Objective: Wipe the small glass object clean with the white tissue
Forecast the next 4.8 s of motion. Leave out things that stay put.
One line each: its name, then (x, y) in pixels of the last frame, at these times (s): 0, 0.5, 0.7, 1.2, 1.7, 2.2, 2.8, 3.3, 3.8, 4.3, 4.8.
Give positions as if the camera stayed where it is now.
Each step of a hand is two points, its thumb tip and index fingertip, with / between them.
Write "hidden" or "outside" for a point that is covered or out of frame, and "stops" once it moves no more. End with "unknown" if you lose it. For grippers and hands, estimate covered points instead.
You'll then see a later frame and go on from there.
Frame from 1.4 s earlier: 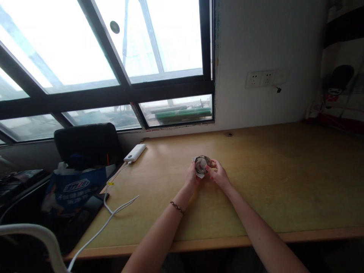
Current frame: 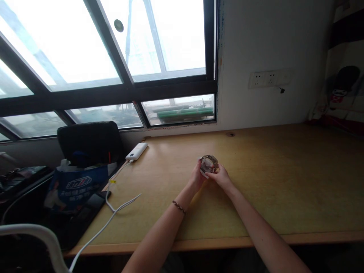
white tissue: (204, 171) (203, 162) (205, 162) (205, 160) (202, 159) (204, 164) (203, 158) (206, 160) (204, 159) (202, 163) hidden
left hand: (200, 160)/(211, 161) (202, 161)/(205, 162) (203, 162)/(207, 164) (206, 162)/(211, 159) (200, 160)/(204, 161) (204, 162)/(209, 161) (203, 163)/(206, 155) (207, 164)/(211, 159) (203, 162)/(206, 160) (201, 160)/(207, 164) unknown
right hand: (206, 173)/(210, 166) (210, 167)/(211, 166) (209, 170)/(210, 169) (211, 168)/(215, 163) (209, 168)/(208, 169) (211, 168)/(215, 164) (207, 170)/(212, 165) (212, 166)/(217, 162) (211, 164)/(208, 166) (214, 163)/(216, 161) (212, 166)/(216, 163)

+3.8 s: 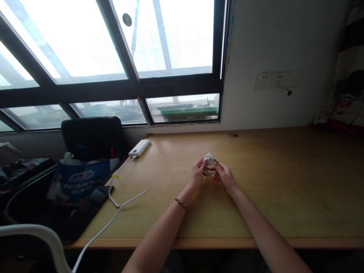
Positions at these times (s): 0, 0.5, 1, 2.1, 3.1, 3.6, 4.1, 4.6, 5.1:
small round glass ashtray: (210, 168) (214, 163) (213, 163) (217, 160) (219, 161) (219, 163) (222, 162) (220, 164) (213, 161)
white tissue: (209, 158) (206, 162) hidden (212, 160) (213, 162) (220, 168) (218, 165) (210, 166) (206, 159)
right hand: (216, 164)/(212, 165) (219, 163)/(220, 161) (217, 165)/(220, 163) (220, 163)/(223, 162) (226, 159)/(222, 162) (228, 160)/(222, 160) (230, 159)/(225, 161) (226, 160)/(224, 160) (223, 161)/(223, 160)

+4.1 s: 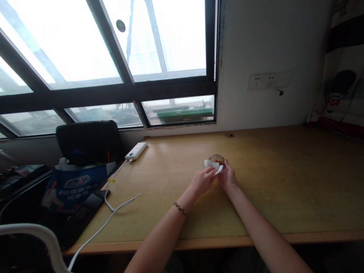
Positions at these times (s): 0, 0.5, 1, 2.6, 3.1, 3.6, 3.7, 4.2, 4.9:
small round glass ashtray: (217, 162) (215, 164) (209, 162) (216, 175) (224, 161) (219, 162) (218, 163) (221, 164) (221, 164)
white tissue: (213, 165) (206, 166) (201, 160) (213, 164) (219, 163) (210, 161) (207, 159) (210, 164) (214, 162)
left hand: (217, 175)/(221, 172) (203, 161)/(211, 166) (203, 160)/(209, 160) (211, 170)/(216, 164) (220, 179)/(222, 165) (221, 178)/(208, 160) (211, 170)/(207, 157) (218, 176)/(210, 162) (219, 176)/(217, 161)
right hand: (225, 159)/(220, 161) (221, 161)/(220, 160) (218, 162)/(219, 160) (216, 164)/(214, 165) (227, 160)/(224, 159) (224, 162)/(221, 158) (223, 162)/(221, 159) (228, 161)/(226, 159) (223, 160)/(221, 162)

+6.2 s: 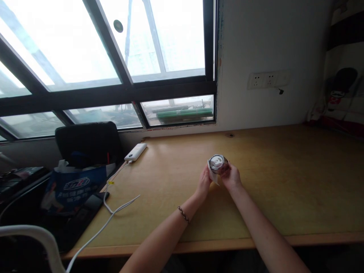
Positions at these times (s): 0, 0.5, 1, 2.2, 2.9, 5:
small round glass ashtray: (218, 164) (218, 164) (216, 166) (215, 167) (211, 175) (206, 166)
white tissue: (212, 174) (206, 163) (205, 158) (205, 161) (210, 160) (205, 175)
left hand: (209, 167)/(214, 164) (211, 170)/(210, 163) (207, 171)/(211, 160) (206, 165)/(211, 162) (200, 162)/(210, 163) (197, 162)/(205, 164)
right hand: (227, 161)/(226, 160) (227, 161)/(226, 159) (224, 162)/(222, 160) (224, 163)/(222, 162) (215, 166)/(213, 165) (206, 175)/(205, 174)

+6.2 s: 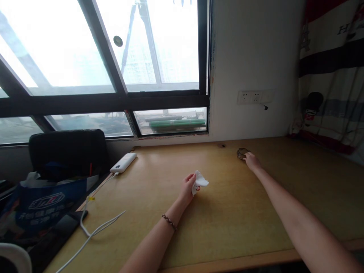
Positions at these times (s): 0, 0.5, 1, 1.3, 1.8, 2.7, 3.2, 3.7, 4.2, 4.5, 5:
white tissue: (199, 182) (199, 181) (200, 180) (203, 184) (208, 184) (211, 194) (207, 186) (209, 182) stops
left hand: (197, 175)/(198, 176) (197, 175)/(199, 176) (200, 177)/(201, 175) (202, 182)/(205, 180) (199, 177)/(202, 179) (206, 188)/(208, 188) (202, 182)/(204, 181) (202, 183)/(204, 179) (198, 183)/(199, 181) stops
right hand: (244, 158)/(244, 158) (249, 160)/(248, 158) (234, 162)/(235, 155) (205, 188)/(208, 175) (214, 180)/(213, 177) (216, 181)/(216, 177) (215, 179)/(213, 180) (217, 180)/(215, 177) (220, 181)/(218, 180) (219, 181)/(219, 182) (218, 179)/(218, 180)

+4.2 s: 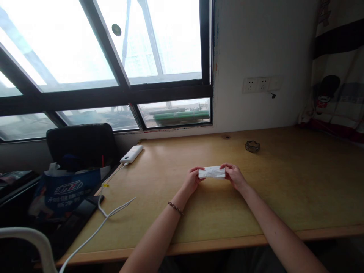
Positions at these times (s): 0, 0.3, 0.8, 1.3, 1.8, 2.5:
left hand: (202, 172)/(203, 170) (202, 170)/(201, 171) (202, 172)/(203, 172) (212, 176)/(213, 167) (214, 178)/(217, 174) (211, 175)/(215, 172)
right hand: (224, 170)/(221, 169) (223, 170)/(223, 170) (221, 167)/(222, 169) (219, 171)/(220, 169) (226, 162)/(226, 161) (223, 166)/(213, 163)

